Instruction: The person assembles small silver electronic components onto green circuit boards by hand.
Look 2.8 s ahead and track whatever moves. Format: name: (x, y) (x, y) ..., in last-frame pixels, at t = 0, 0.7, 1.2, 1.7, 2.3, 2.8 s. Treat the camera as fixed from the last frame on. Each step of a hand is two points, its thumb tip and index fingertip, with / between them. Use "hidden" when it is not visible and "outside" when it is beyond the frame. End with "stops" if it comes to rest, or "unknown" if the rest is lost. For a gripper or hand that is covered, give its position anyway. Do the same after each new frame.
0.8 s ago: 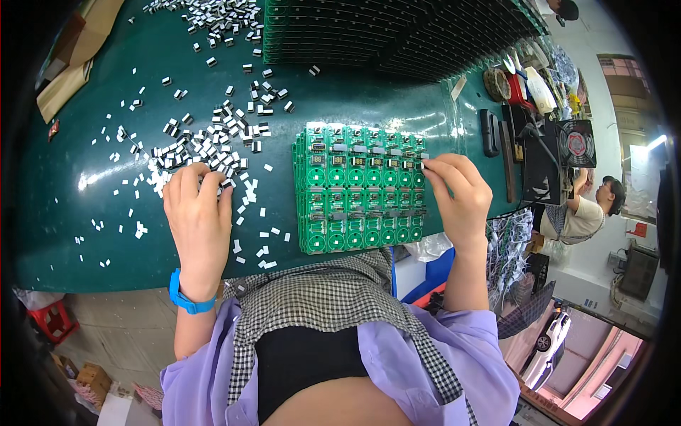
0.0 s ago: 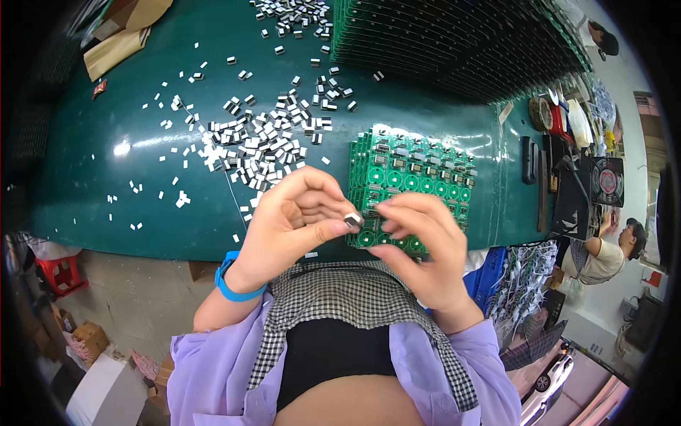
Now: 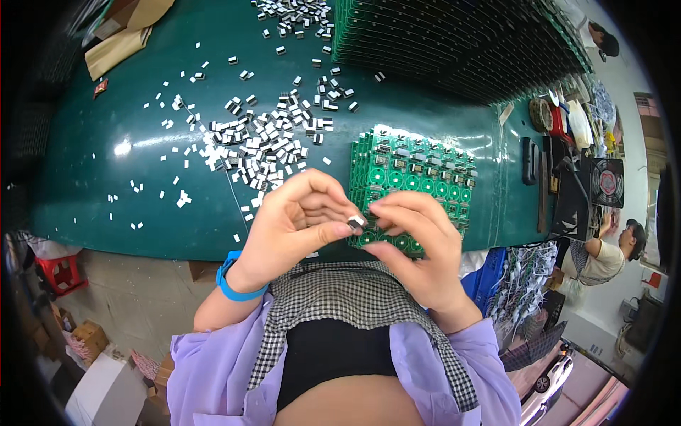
small black and white component: (356, 224) (372, 244) (371, 257) (376, 252) (376, 225) (373, 225)
left hand: (345, 228)/(342, 197) (355, 245)/(357, 238) (360, 257)/(358, 248) (363, 256)/(365, 245) (276, 182)/(276, 161) (331, 227)/(338, 199)
right hand: (374, 245)/(378, 213) (369, 246)/(376, 233) (365, 260)/(369, 243) (375, 256)/(381, 245) (385, 232)/(384, 221) (371, 252)/(376, 227)

